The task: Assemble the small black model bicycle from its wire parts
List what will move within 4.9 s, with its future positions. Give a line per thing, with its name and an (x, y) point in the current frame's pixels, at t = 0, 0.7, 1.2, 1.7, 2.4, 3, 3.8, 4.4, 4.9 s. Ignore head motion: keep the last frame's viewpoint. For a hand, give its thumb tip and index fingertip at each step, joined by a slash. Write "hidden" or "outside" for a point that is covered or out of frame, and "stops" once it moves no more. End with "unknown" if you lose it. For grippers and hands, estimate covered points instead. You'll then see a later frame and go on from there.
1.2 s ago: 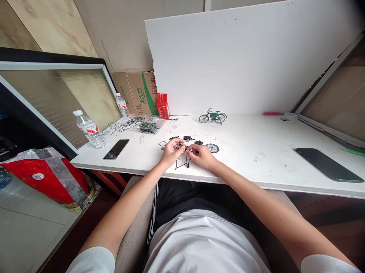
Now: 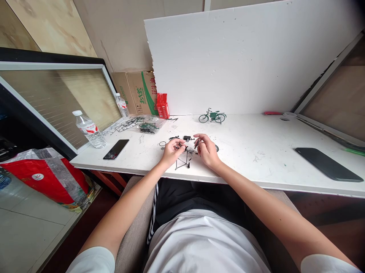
small screwdriver: (196, 145) (198, 153) stops
right hand: (199, 142)/(194, 138) (202, 136)/(194, 139) (196, 140)/(196, 140) (194, 142)/(193, 142) (195, 140)/(192, 143) (193, 141)/(191, 145) (203, 137)/(197, 134) stops

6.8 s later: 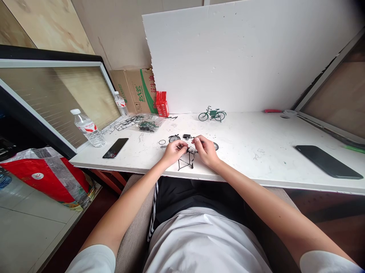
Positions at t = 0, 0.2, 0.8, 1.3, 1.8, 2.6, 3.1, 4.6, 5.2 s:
right hand: (196, 139)/(193, 144) (195, 139)/(192, 145) (192, 141)/(191, 148) (192, 141)/(191, 149) (195, 139)/(192, 145) (199, 137)/(194, 141) (197, 137)/(195, 145) (195, 137)/(193, 145) (205, 132)/(203, 144)

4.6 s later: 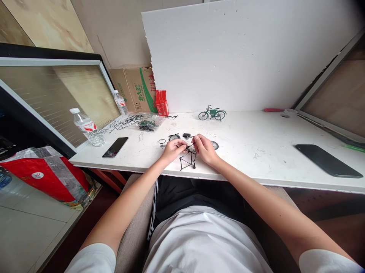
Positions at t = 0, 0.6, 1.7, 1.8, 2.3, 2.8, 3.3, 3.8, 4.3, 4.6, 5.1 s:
black model bicycle frame: (188, 158) (189, 156) (184, 152) (184, 152) (185, 152) (185, 152) (186, 152) (186, 152) (188, 150) (189, 150) (194, 142)
small screwdriver: hidden (200, 153) hidden hidden hidden hidden hidden hidden (201, 146) (202, 132) (206, 122)
left hand: (189, 145)/(187, 145) (187, 144)/(186, 143) (182, 138)/(182, 137) (182, 138)/(182, 137) (181, 139)/(182, 139) (182, 139)/(182, 139) (183, 140)/(182, 139) (184, 141)/(182, 139) (183, 140)/(182, 138) (185, 141)/(183, 139) (189, 134)/(188, 132)
right hand: (195, 136)/(193, 144) (205, 131)/(203, 143) (185, 146)/(191, 154) (186, 145)/(192, 153) (186, 144)/(192, 153) (186, 144)/(191, 153) (187, 142)/(191, 152) (186, 143)/(193, 152) (204, 130)/(199, 129) (207, 124)/(207, 125) (214, 111)/(213, 113)

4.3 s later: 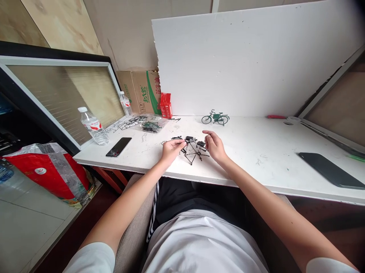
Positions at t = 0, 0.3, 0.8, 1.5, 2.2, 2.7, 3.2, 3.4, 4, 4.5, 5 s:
black model bicycle frame: (191, 152) (192, 153) (197, 145) (199, 147) stops
small screwdriver: (204, 149) (206, 135) (212, 126) (207, 127) (205, 132) (204, 131) (203, 131) (203, 131) (202, 130) (201, 131) (204, 128)
left hand: (187, 143)/(185, 141) (188, 144)/(186, 142) (193, 137)/(192, 135) (201, 136)/(200, 134) (201, 138)/(200, 135) (202, 138)/(201, 136) (202, 138)/(201, 136) (201, 139)/(201, 137) (201, 139)/(201, 136) (198, 139)/(196, 129) (200, 138)/(198, 130)
right hand: (208, 134)/(202, 133) (211, 128)/(211, 129) (220, 116)/(218, 118) (214, 117)/(214, 119) (207, 122)/(208, 123) (206, 124)/(206, 123) (205, 124)/(205, 124) (205, 124)/(205, 124) (204, 127)/(203, 118) (206, 125)/(203, 121) (210, 122)/(206, 118)

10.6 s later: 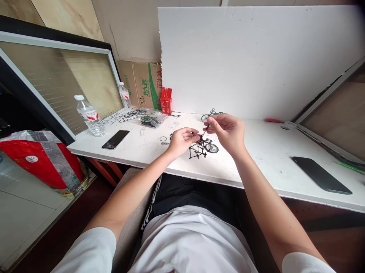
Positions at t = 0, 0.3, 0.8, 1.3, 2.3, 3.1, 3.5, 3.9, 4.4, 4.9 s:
small screwdriver: (206, 130) (205, 129) (205, 130) (205, 130) (206, 129) (205, 130) (205, 130) (205, 131) (214, 122) hidden
left hand: (203, 137)/(198, 133) (202, 137)/(198, 133) (202, 138)/(198, 133) (202, 137)/(198, 133) (202, 136)/(198, 132) (203, 137)/(198, 133) (202, 137)/(198, 133) (200, 132)/(195, 129) (198, 132)/(194, 127) (199, 131)/(196, 126)
right hand: (210, 120)/(208, 121) (208, 122)/(207, 119) (206, 124)/(208, 121) (207, 122)/(206, 120) (209, 123)/(206, 119) (208, 123)/(207, 120) (206, 125)/(208, 121) (201, 128)/(201, 125) (225, 111)/(223, 105) unknown

